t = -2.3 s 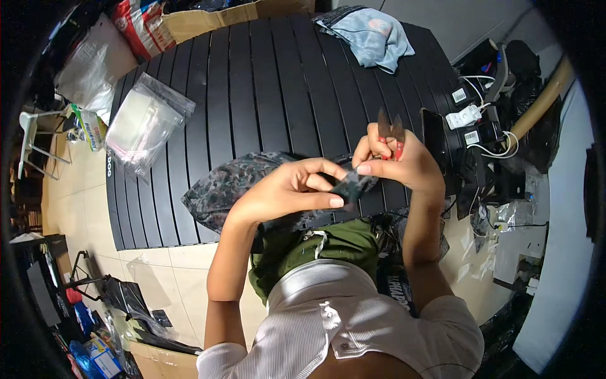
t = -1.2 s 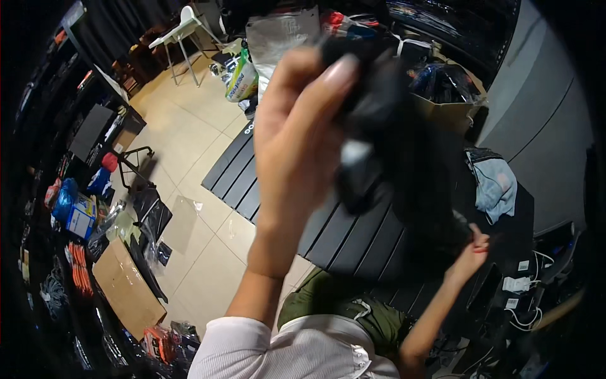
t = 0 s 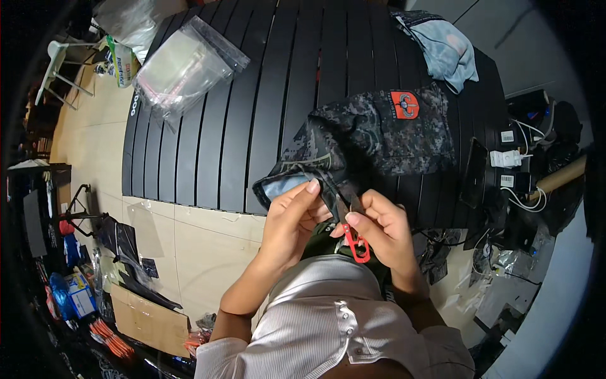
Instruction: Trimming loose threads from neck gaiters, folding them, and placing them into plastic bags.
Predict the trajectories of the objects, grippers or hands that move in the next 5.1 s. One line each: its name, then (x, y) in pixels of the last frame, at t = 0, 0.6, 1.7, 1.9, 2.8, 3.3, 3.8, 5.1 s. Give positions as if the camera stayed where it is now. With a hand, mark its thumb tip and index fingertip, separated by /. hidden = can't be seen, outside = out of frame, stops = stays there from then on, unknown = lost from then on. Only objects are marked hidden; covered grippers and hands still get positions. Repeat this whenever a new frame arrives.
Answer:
camouflage neck gaiter with red emblem: (358, 140) (357, 142) (369, 144) (370, 144) (372, 143) (373, 144) stops
red thread snips: (354, 230) (354, 230) (380, 218) (385, 219) (380, 214) (378, 216) (407, 214) (389, 216)
left hand: (312, 180)/(322, 200) (318, 188)/(336, 203) (338, 200)/(334, 201) (338, 200)/(339, 192) (342, 196)/(349, 190) (342, 202)/(349, 199) (344, 196)/(349, 188) (351, 207)/(347, 188)
right hand: (351, 215)/(352, 218) (354, 210)/(352, 216) (363, 220)/(381, 209) (367, 221)/(382, 210) (369, 220)/(387, 206) (369, 226)/(387, 208) (387, 220)/(403, 201) (364, 222)/(382, 212)

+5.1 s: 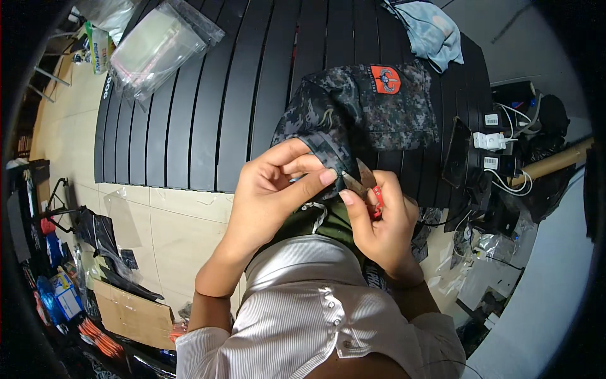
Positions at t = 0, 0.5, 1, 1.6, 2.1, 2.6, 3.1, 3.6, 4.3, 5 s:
camouflage neck gaiter with red emblem: (352, 114) (352, 115) (352, 114) (350, 116) (344, 115) (342, 116) (335, 112) outside (305, 141) (288, 178)
red thread snips: (369, 189) (361, 185) (380, 193) (363, 222) (401, 194) (418, 187) (429, 182) stops
left hand: (327, 178)/(322, 158) (327, 178)/(327, 152) (323, 171)/(321, 147) (314, 172)/(314, 143) (295, 162)/(292, 135) (251, 142)/(259, 129) (214, 120)/(220, 116) (103, 3)/outside (192, 157)/(194, 160) (237, 184)/(233, 155)
right hand: (342, 195)/(362, 184) (341, 188)/(357, 181) (360, 193)/(377, 183) (337, 234)/(355, 218) (403, 186)/(393, 178) (431, 161)/(434, 156) (423, 130)/(438, 128) (514, 51)/(509, 46) (418, 142)/(419, 134) (292, 143)/(307, 120)

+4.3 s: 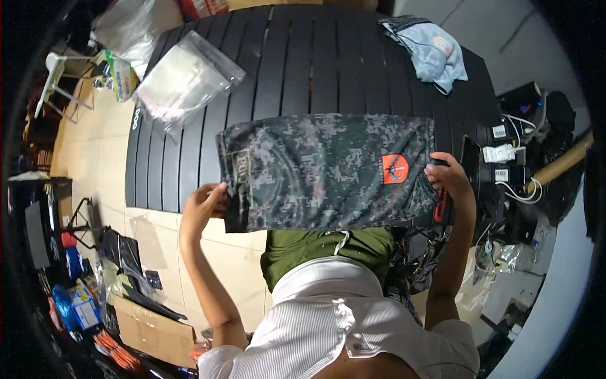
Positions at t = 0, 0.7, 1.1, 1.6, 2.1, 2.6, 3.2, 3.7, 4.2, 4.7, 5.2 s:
camouflage neck gaiter with red emblem: (327, 172) (314, 210) (326, 196) (460, 126) (448, 145) (331, 173) (334, 170) (341, 159) (345, 150) (337, 137) (360, 144)
left hand: (223, 187)/(225, 190) (271, 215)/(268, 191) (279, 148)/(275, 117) (304, 163)/(307, 153) (277, 165)/(281, 155) (211, 153)/(214, 155) (233, 157)/(226, 157) (154, 155)/(165, 150) (154, 162)/(163, 158) (115, 171)/(127, 156) (146, 156)/(151, 150)
right hand: (431, 166)/(432, 158) (316, 182)/(328, 163) (303, 155)/(302, 146) unknown

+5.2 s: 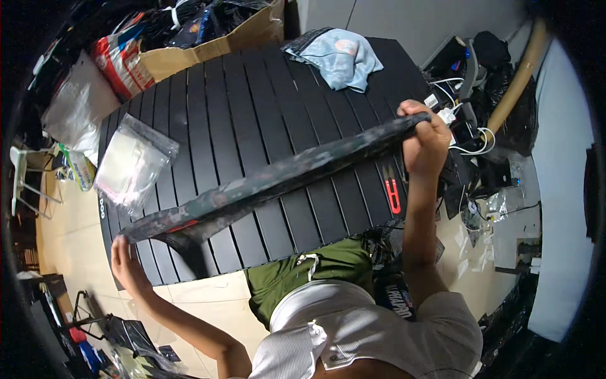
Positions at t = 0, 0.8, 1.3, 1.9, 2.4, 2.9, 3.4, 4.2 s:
camouflage neck gaiter with red emblem: (279, 178) (238, 211) (252, 202) (283, 220) (260, 199) (258, 203) (261, 206) (263, 206)
red thread snips: (392, 191) hidden hidden hidden (392, 188) (386, 195) (390, 182) (350, 242)
left hand: (120, 241)/(123, 235) (333, 208)/(329, 195) (348, 185)/(353, 172) (332, 185)/(331, 192) (300, 223)/(307, 215) (295, 234)/(285, 229) (301, 238)/(309, 228) (309, 238)/(319, 241)
right hand: (420, 123)/(408, 113) (341, 206)/(346, 192) (371, 189)/(353, 190) (358, 166)/(346, 176) (388, 200)/(398, 194) (388, 204)/(396, 193) (389, 195)/(393, 182) (343, 261)/(357, 234)

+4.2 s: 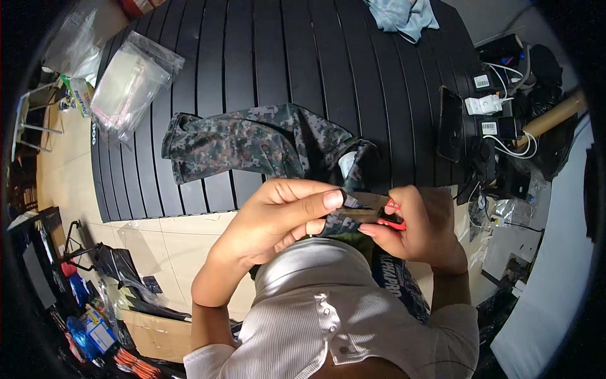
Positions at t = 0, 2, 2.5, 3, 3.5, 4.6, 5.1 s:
camouflage neck gaiter with red emblem: (275, 140) (277, 143) (275, 142) (274, 143) (264, 139) (261, 141) (277, 135)
red thread snips: (377, 212) (390, 213) (381, 212) (426, 190) (417, 143) hidden (419, 158)
left hand: (327, 195)/(338, 201) (338, 213)/(348, 171) (331, 229)/(327, 140) (327, 226)/(331, 141) (318, 167)/(322, 128) (334, 197)/(339, 161) (177, 146)/(166, 143)
right hand: (359, 232)/(387, 203) (371, 223)/(404, 195) (367, 230)/(395, 209) (401, 208)/(427, 190) (412, 147)/(425, 156) (368, 171)/(382, 158) (412, 111)/(412, 113)

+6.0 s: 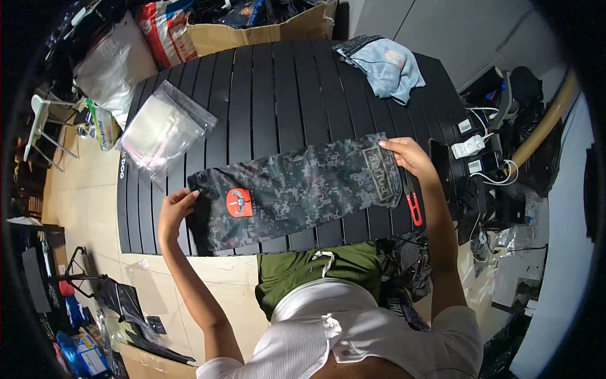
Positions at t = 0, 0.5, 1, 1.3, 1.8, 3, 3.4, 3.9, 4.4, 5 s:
camouflage neck gaiter with red emblem: (295, 192) (293, 173) (288, 139) (292, 149) (288, 150) (298, 164) (296, 168) (292, 165) stops
left hand: (195, 191)/(192, 200) (164, 183)/(169, 181) (103, 177)/(112, 156) (97, 182)/(106, 168) (106, 179)/(104, 173) (175, 222)/(170, 216) (168, 188)/(161, 181) (183, 166)/(177, 160) (184, 168)/(183, 170) (187, 170)/(184, 177)
right hand: (383, 141)/(380, 149) (415, 122)/(406, 123) (460, 111)/(447, 102) (470, 117)/(460, 115) (467, 120)/(468, 116) (424, 167)/(425, 160) (406, 137)/(409, 122) (385, 125)/(387, 113) (384, 123)/(390, 131) (380, 124)/(389, 125)

